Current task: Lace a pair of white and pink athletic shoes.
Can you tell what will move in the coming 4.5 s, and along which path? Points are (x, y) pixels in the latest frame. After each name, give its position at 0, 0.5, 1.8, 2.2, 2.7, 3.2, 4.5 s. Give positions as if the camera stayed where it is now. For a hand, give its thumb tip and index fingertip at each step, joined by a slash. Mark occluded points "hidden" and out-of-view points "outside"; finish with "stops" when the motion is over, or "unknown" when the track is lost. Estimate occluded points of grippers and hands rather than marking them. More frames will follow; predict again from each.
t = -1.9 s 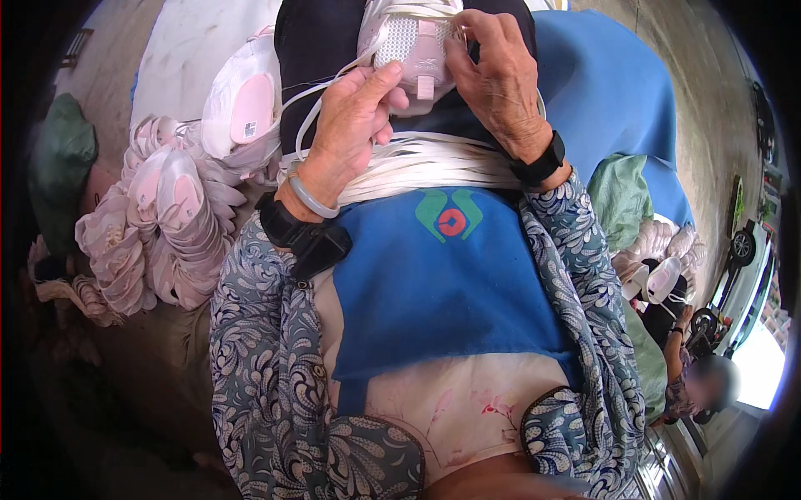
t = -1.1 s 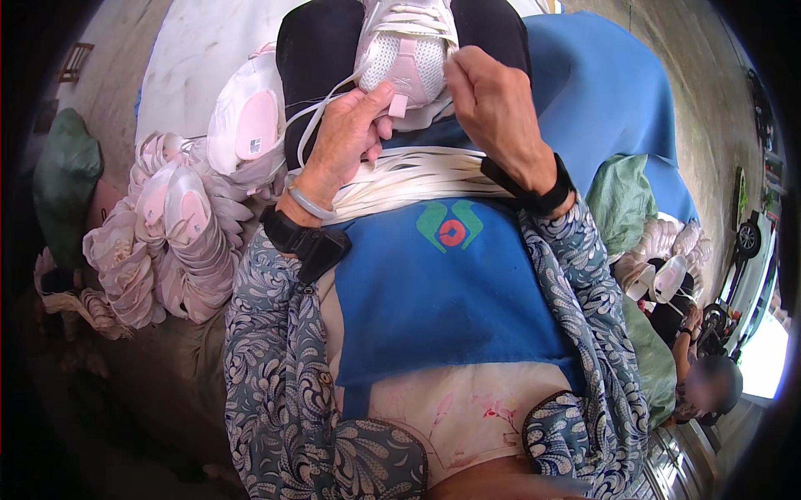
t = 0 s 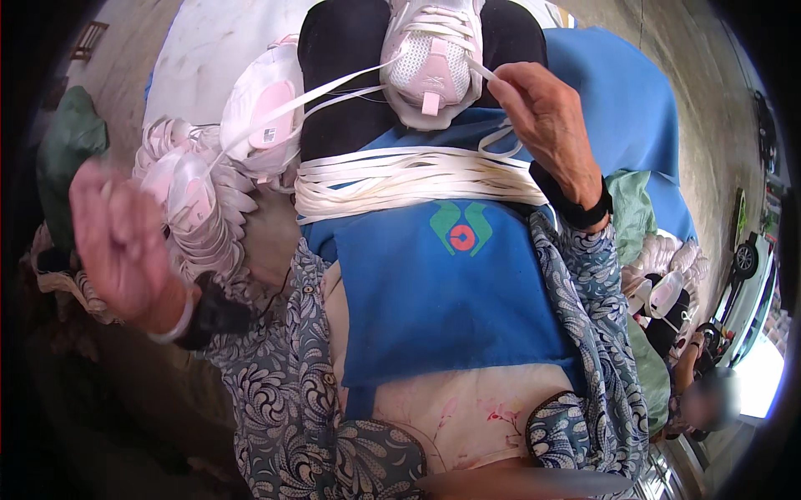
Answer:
white flat shoelace: (419, 39) (386, 37) (430, 25) (435, 30) (433, 42) (428, 50) (431, 52)
left hand: (92, 208)/(105, 159) (87, 384)/(72, 378) (390, 53)/(390, 44) (396, 59)/(394, 57) (397, 67)/(399, 65) (389, 77)/(392, 72) (398, 83)/(398, 77)
right hand: (497, 82)/(502, 78) (432, 70)/(415, 31) (719, 99)/(705, 72) (473, 113)/(466, 104) (453, 113)/(455, 97) (453, 132)/(458, 111) (455, 94)/(457, 86)

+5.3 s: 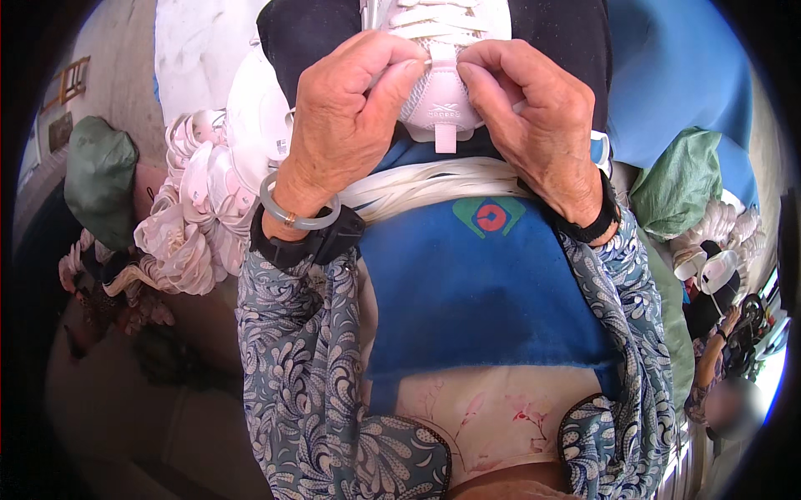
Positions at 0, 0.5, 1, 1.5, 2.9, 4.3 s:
white and pink athletic shoe: (438, 52) (438, 51) (441, 52) (435, 45) (431, 32) (431, 32)
white flat shoelace: (433, 27) (434, 26) (437, 27) (428, 22) outside (444, 9)
left hand: (418, 64)/(419, 61) (416, 60)/(417, 43) (424, 61)/(428, 43) (417, 51)/(416, 28) (400, 47)/(389, 30) (413, 40)/(426, 25)
right hand: (467, 73)/(472, 61) (464, 70)/(466, 49) (466, 72)/(468, 50) (471, 66)/(474, 55) (495, 87)/(500, 74) (514, 84)/(503, 76)

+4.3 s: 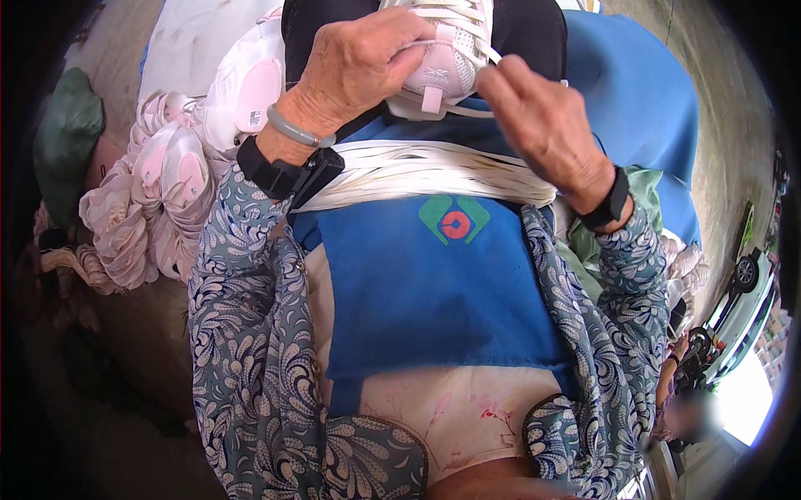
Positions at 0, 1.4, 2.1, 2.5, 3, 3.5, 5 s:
white and pink athletic shoe: (443, 41) (430, 24) (443, 33) (451, 42) (445, 46) (446, 48) (440, 42)
white flat shoelace: (456, 20) (445, 14) (458, 27) (465, 35) (457, 29) (457, 31) (449, 23)
left hand: (420, 41)/(437, 29) (413, 77)/(421, 99) (427, 91)/(440, 103) (421, 95)/(429, 105) (429, 94)/(437, 104) (425, 96)/(435, 108) (435, 96)/(442, 104)
right hand: (497, 95)/(492, 84) (435, 64)/(445, 51) (526, 52)/(512, 34) (507, 86)/(502, 66) (495, 73)/(491, 54) (497, 81)/(496, 68) (473, 66)/(455, 46)

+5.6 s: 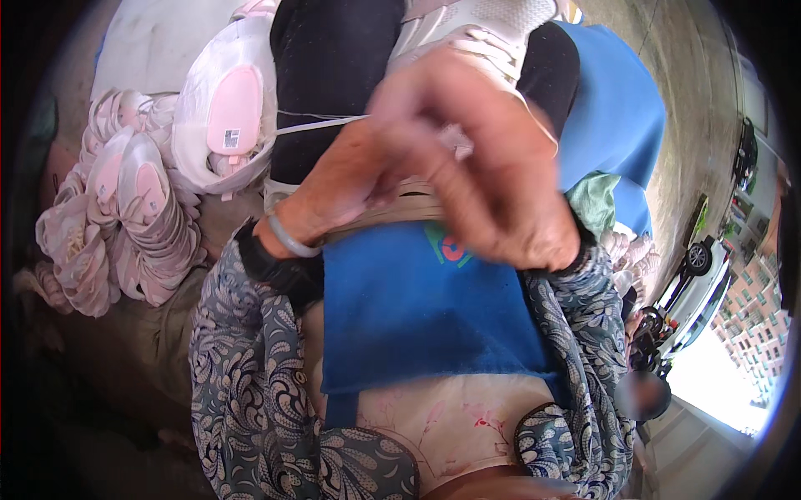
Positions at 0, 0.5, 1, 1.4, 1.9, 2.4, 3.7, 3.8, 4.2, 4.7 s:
white and pink athletic shoe: (466, 56) (453, 70) (444, 66) stops
white flat shoelace: (488, 52) (469, 70) (458, 67) (456, 64) (461, 65) (457, 66) (465, 61) (464, 64) (460, 63) (453, 57)
left hand: (414, 125)/(433, 150) (308, 86)/(355, 86) (125, 117)/(139, 147) (105, 105)/(115, 130) (91, 103)/(99, 109) (79, 111)/(86, 108) (382, 49)/(390, 32) (386, 52)/(389, 40) (368, 32)/(370, 19) (369, 70)/(365, 64)
right hand: (396, 140)/(388, 130) (311, 384)/(291, 363) (477, 118)/(492, 105) (474, 104)/(485, 93) (494, 101)/(479, 122) (522, 123)/(511, 95) (521, 126)/(524, 98) (517, 125)/(517, 98) (536, 140)/(540, 124) (502, 151)/(505, 139)

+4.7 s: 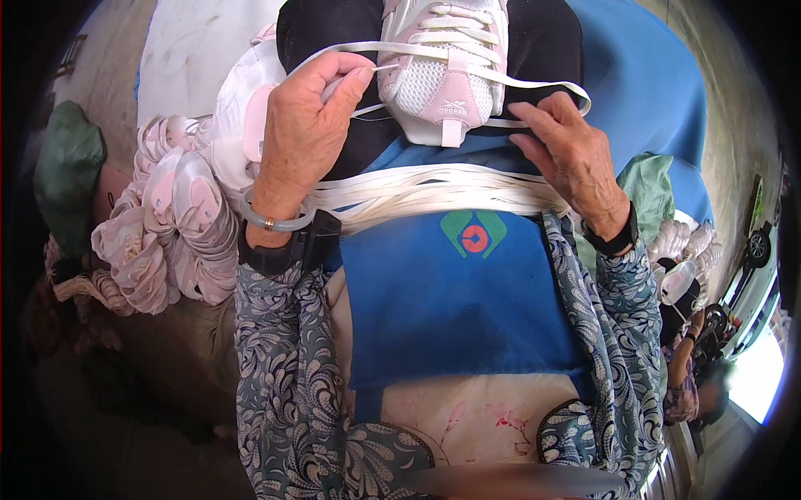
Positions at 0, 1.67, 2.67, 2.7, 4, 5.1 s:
white and pink athletic shoe: (443, 59) (443, 59) (433, 59) (433, 59) (436, 55) (427, 40)
white flat shoelace: (448, 44) (446, 49) (436, 46) (436, 46) (444, 42) (430, 26)
left hand: (366, 73)/(366, 68) (385, 53)/(383, 49) (379, 68)/(380, 32) (379, 67)/(381, 32) (480, 130)/(484, 111) (467, 64)/(457, 53)
right hand: (525, 133)/(525, 120) (528, 108)/(529, 96) (503, 74)/(505, 70) (503, 73)/(506, 69) (487, 86)/(497, 61) (473, 89)/(484, 64)

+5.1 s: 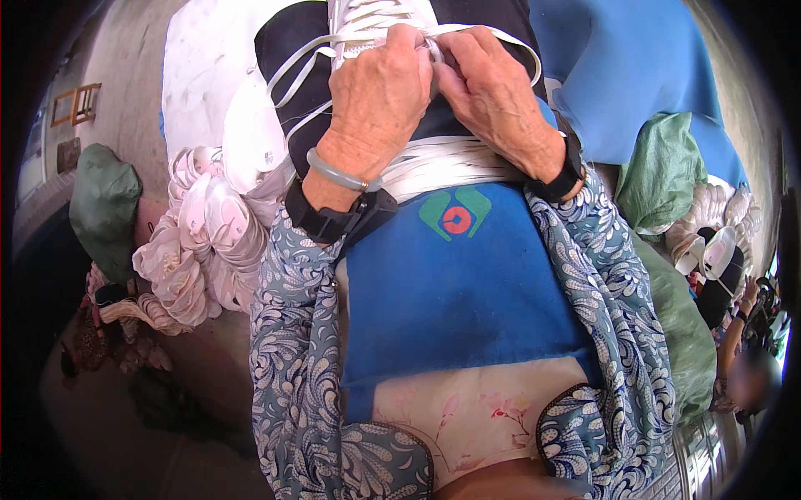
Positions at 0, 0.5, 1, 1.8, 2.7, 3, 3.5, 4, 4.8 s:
white flat shoelace: (382, 25) (389, 29) (374, 41) (382, 38) (382, 111) (372, 90) (400, 94) (395, 79) (402, 97)
left hand: (426, 50)/(415, 42) (412, 138)/(405, 134) (358, 224)/(383, 229) (350, 40)/(345, 39) (384, 67)/(434, 82) (373, 100)/(394, 94) (489, 182)/(497, 197) (473, 197)/(479, 226) (400, 214)/(405, 247)
right hand: (438, 71)/(441, 45) (454, 109)/(427, 70) (411, 281)/(427, 259) (577, 345)/(555, 294) (302, 352)/(306, 332) (394, 257)/(354, 256) (441, 116)/(416, 126) (400, 82)/(368, 93) (412, 103)/(385, 119)

